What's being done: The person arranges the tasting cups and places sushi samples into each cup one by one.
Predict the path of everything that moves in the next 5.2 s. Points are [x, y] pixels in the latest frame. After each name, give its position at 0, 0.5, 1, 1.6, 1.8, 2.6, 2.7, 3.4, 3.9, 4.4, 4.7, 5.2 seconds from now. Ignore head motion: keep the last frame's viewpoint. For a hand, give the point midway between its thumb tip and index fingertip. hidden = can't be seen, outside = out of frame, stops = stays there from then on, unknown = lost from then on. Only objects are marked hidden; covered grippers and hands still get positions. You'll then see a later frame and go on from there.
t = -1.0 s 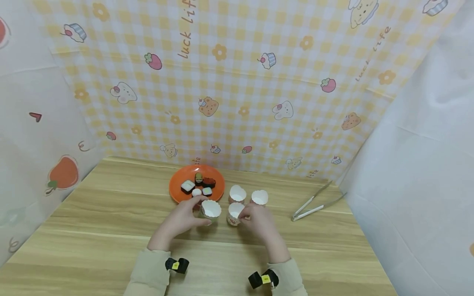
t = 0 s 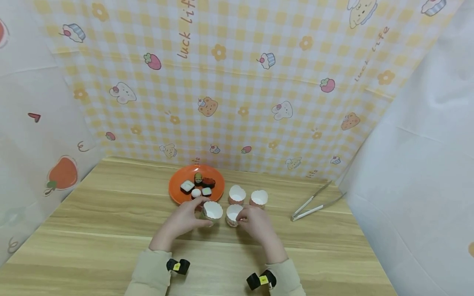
right hand: [234, 224] [235, 222] [234, 218] [232, 216] [230, 217] [217, 221] [216, 222] [213, 225] stops

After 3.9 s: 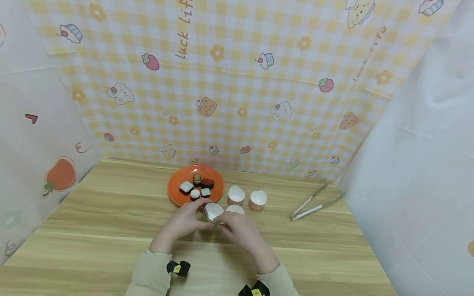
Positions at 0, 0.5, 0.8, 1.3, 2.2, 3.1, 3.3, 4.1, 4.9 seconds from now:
beige patterned paper cup: [213, 211] [214, 212] [214, 212] [214, 213] [215, 213] [225, 209] [228, 207] [254, 204] [260, 209]
right hand: [212, 227] [212, 227] [212, 227] [213, 228] [215, 227] [223, 220] [228, 217] [250, 216] [258, 218]

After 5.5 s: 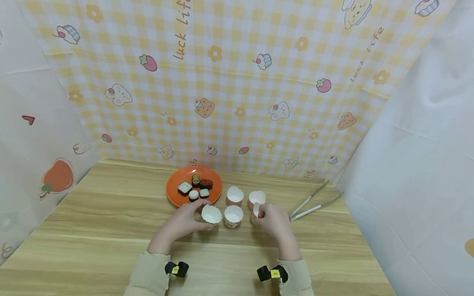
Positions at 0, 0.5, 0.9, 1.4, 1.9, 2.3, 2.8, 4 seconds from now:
right hand: [256, 221] [254, 223] [253, 223] [253, 223] [251, 218] [247, 217] [235, 219] [219, 229]

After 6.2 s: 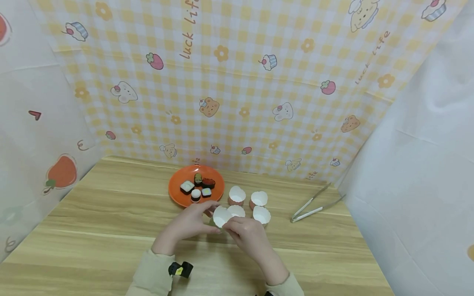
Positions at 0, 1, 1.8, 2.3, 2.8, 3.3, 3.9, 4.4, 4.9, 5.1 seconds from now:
green paper cup: [221, 218] hidden [229, 230] [230, 232] [233, 236] [235, 237] stops
left hand: [218, 220] [201, 205] [169, 191] [158, 193] [159, 197] [163, 195] [169, 195] stops

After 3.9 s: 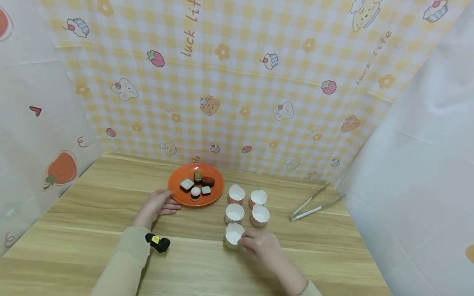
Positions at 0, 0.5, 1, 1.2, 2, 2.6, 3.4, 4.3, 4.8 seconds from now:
right hand: [238, 246] [237, 247] [235, 250] [234, 250] [237, 248] [251, 232] [282, 208] [310, 202] [313, 204]

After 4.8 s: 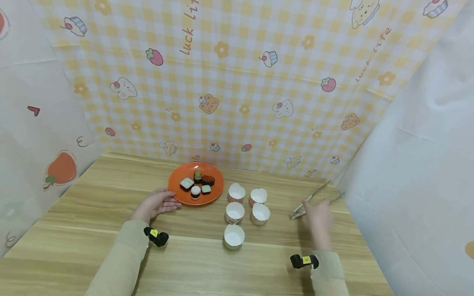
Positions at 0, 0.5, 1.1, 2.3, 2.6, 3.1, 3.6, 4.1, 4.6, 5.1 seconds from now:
right hand: [313, 202] [311, 202] [308, 206] [305, 209] [305, 211] [305, 211] [303, 212] [304, 213] [308, 214] [308, 215]

